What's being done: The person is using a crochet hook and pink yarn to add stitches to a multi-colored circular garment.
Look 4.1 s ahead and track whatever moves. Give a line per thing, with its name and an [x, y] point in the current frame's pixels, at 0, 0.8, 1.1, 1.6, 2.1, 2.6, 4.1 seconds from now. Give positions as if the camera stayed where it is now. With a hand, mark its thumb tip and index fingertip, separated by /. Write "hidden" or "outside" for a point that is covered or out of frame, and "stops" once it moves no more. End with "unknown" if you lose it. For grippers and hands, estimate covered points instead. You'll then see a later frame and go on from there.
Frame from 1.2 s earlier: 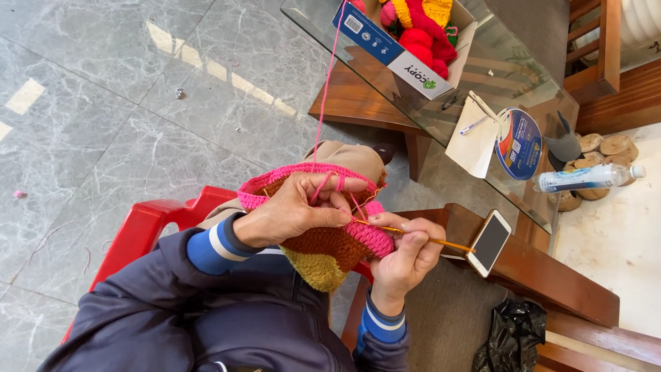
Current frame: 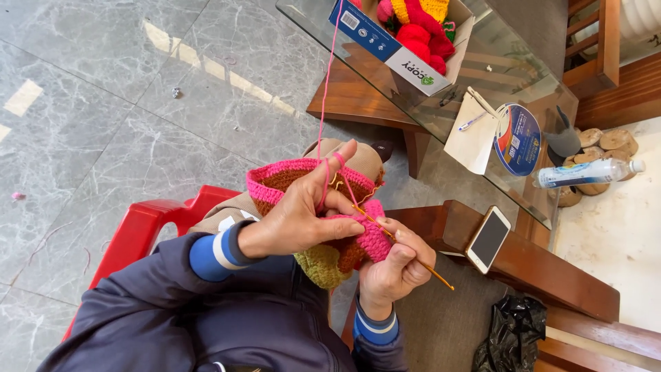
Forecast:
orange metal crochet hook: [404, 247] [406, 262] [390, 241] [393, 249] [405, 257] [390, 228] [381, 268]
left hand: [361, 230]/[352, 143] [349, 214]/[359, 158] [362, 229]/[362, 155] [348, 220]/[364, 166] [344, 225]/[370, 182] [363, 233]/[373, 178] [352, 213]/[356, 159]
right hand: [406, 250]/[401, 238] [407, 263]/[406, 250] [388, 231]/[381, 225] [400, 264]/[391, 241] [411, 265]/[398, 249] [399, 229]/[387, 222] [366, 247]/[366, 239]

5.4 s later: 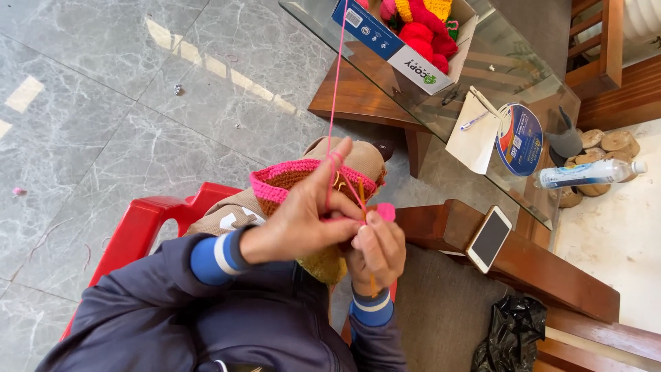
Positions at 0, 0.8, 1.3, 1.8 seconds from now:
orange metal crochet hook: [370, 258] [392, 231] [379, 250] [390, 267]
pink yarn strand: [333, 116] [331, 115] [328, 116] [318, 118]
left hand: [363, 231]/[347, 143] [364, 224]/[360, 151] [355, 223]/[360, 152] [338, 216]/[361, 171]
right hand: [357, 237]/[362, 227] [397, 227]/[388, 223] [368, 245]/[369, 229] [388, 269]/[392, 254]

